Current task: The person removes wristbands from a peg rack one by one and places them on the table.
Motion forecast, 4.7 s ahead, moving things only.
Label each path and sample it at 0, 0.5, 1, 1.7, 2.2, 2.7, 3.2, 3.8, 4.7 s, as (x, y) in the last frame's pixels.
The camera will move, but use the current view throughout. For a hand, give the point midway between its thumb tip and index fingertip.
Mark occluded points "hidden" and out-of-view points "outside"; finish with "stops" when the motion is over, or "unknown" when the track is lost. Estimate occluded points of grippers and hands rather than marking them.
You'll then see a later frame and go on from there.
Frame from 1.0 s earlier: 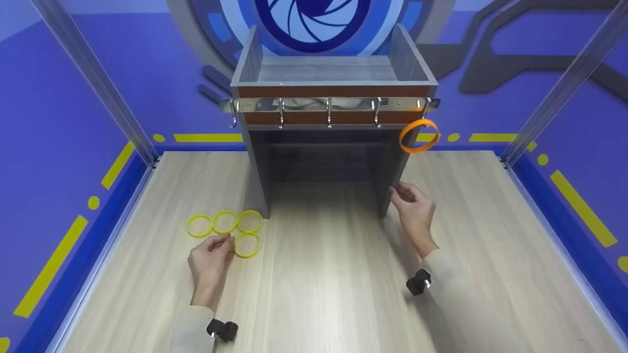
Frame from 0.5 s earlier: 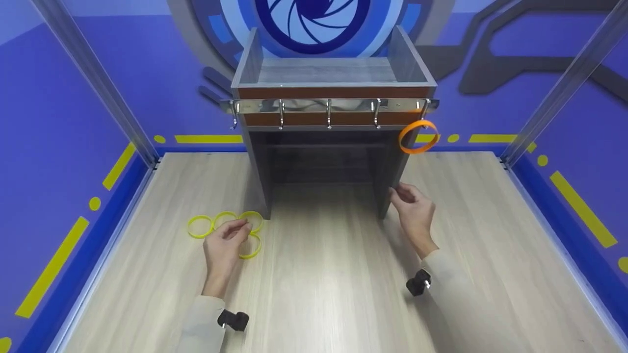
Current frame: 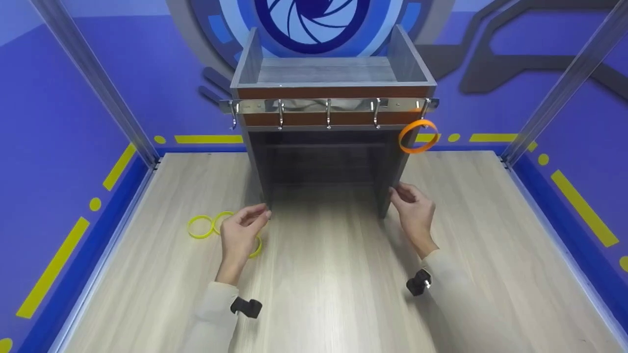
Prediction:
left hand: (272, 213) (291, 200) (311, 189) (336, 172) (354, 161) (376, 151) (392, 145) (407, 143) (408, 136)

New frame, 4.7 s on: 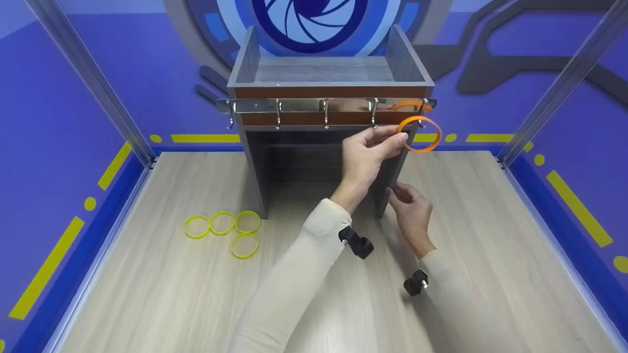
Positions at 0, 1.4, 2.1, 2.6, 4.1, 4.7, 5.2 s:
orange wristband: (419, 134) (384, 152) (353, 157) (311, 171) (220, 230) (216, 245) (216, 249)
left hand: (406, 137) (371, 156) (341, 163) (303, 178) (206, 233) (205, 246) (206, 251)

